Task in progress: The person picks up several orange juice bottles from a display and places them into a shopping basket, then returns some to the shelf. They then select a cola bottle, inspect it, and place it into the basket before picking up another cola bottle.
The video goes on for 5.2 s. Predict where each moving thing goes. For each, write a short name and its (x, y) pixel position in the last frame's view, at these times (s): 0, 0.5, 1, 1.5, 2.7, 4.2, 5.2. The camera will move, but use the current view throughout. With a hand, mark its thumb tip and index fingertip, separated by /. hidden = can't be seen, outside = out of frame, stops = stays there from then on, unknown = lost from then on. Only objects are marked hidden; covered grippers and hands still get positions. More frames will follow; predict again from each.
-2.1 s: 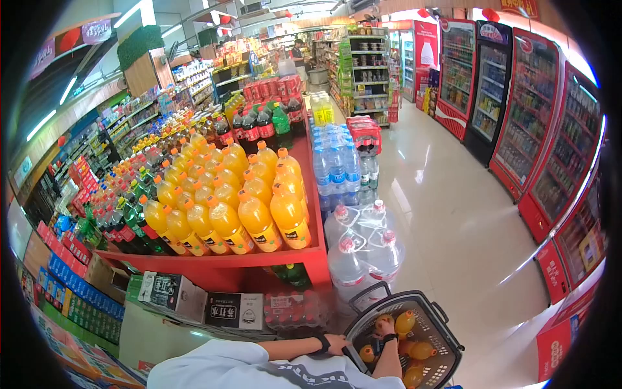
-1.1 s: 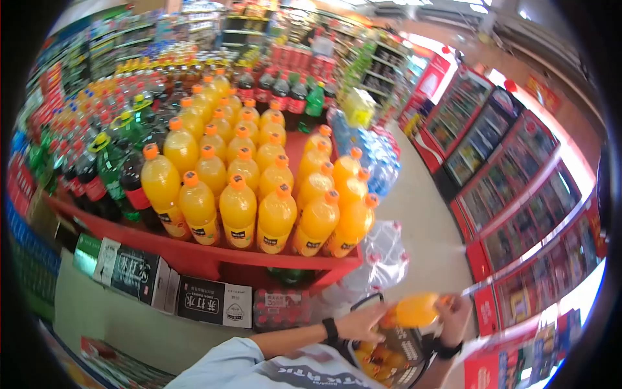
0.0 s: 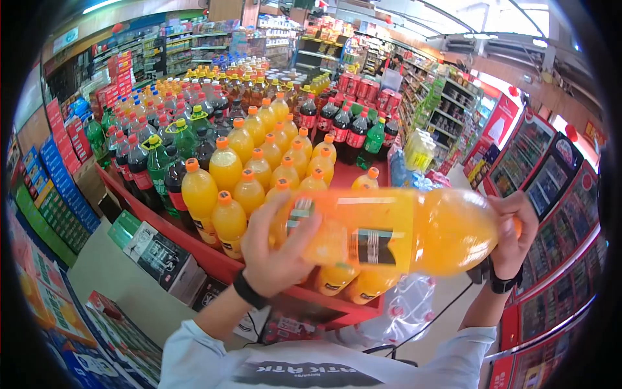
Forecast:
orange juice bottle: (391, 231) (430, 139) (396, 184) (385, 202) stops
left hand: (315, 238)/(317, 213) (421, 159)/(415, 132) (379, 185)/(374, 180) (375, 181)/(373, 174) (380, 183)/(379, 169) outside/(312, 387) outside
right hand: (501, 217)/(493, 207) (444, 99)/(450, 102) (404, 156)/(408, 154) (392, 182)/(393, 179) (390, 188)/(394, 178) outside outside

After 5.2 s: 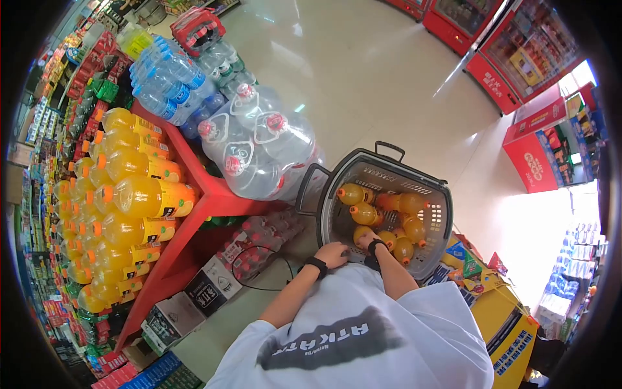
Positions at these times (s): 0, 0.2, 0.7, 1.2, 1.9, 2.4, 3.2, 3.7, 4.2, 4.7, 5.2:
orange juice bottle: (363, 236) (364, 242) (246, 345) outside (77, 356) hidden (72, 143) (92, 145) (93, 141) (85, 147) (85, 147)
left hand: (348, 259)/(347, 252) (352, 257)/(353, 251) (334, 260)/(336, 233) (226, 335)/(212, 294) (122, 358)/(96, 324) unknown
right hand: (356, 242)/(359, 242) (367, 238)/(370, 239) (364, 249)/(375, 243) outside (98, 330)/(91, 273) unknown

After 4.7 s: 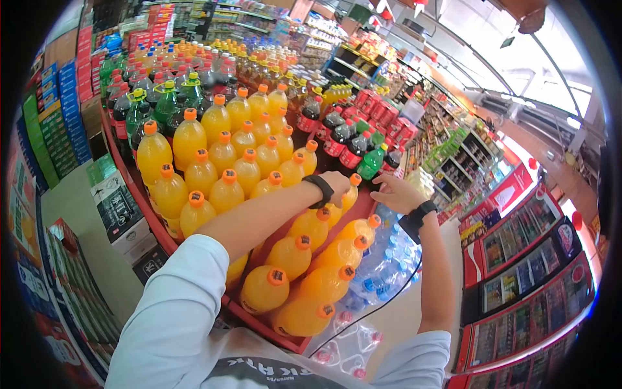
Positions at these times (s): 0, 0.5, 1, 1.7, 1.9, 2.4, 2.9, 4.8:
left hand: (339, 207)/(338, 195) (338, 202)/(336, 192) (340, 193)/(339, 191) (340, 194)/(339, 189) (342, 197)/(338, 189) (300, 291)/(299, 266) (283, 289)/(297, 270) (198, 362)/(200, 361)
right hand: (374, 195)/(377, 182) (365, 195)/(369, 181) (345, 179)/(349, 175) (343, 183)/(345, 175) (354, 180)/(358, 164) (346, 178)/(350, 168) (341, 180)/(346, 170) outside

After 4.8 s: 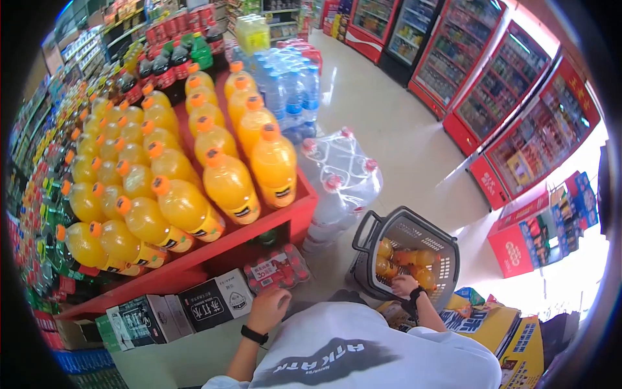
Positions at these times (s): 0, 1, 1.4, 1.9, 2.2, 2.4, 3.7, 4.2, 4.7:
orange juice bottle: hidden (406, 285) (396, 284) (403, 270) (411, 270) (367, 281) (240, 2) (235, 64) (232, 74)
left hand: (289, 301)/(289, 298) (388, 288)/(385, 283) (382, 291)/(381, 285) (378, 282)/(377, 257) (349, 302)/(372, 262) (304, 322)/(322, 263) (226, 38)/(213, 2) (246, 76)/(235, 67) (246, 76)/(231, 67)
right hand: (395, 285)/(392, 285) (407, 283)/(412, 280) (393, 278)/(394, 279) (421, 276)/(424, 270) (477, 282)/(480, 274) (451, 262)/(447, 256) outside (219, 38)/(226, 35) (220, 65)/(224, 58)

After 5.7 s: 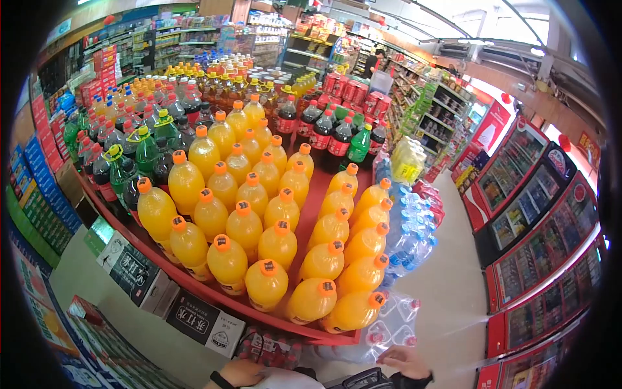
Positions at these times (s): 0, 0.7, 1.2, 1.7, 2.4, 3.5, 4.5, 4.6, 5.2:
orange juice bottle: outside outside outside outside outside outside (286, 375) (307, 345) (374, 98)
left hand: (258, 383)/(264, 368) (260, 384)/(264, 375) outside outside outside outside (209, 360)/(175, 329) (219, 322)/(177, 286) (354, 116)/(346, 90)
right hand: (381, 364)/(377, 357) outside outside outside outside outside outside outside (389, 51)/(402, 47)

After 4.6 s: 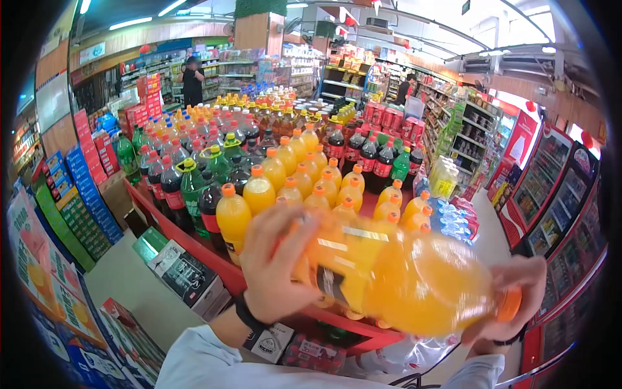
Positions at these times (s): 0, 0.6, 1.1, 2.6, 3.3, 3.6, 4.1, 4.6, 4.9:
orange juice bottle: (387, 272) (412, 122) (361, 140) (352, 160) (358, 165) (358, 165) hidden hidden hidden
left hand: (323, 265)/(318, 217) (398, 136)/(391, 117) (346, 169)/(343, 154) (356, 161)/(353, 153) (366, 358)/(364, 348) (354, 376)/(355, 367) outside outside outside
right hand: (448, 349)/(494, 285) (418, 86)/(427, 81) (363, 118)/(369, 112) (352, 147)/(350, 143) (477, 329)/(463, 324) (416, 376)/(401, 366) outside outside outside

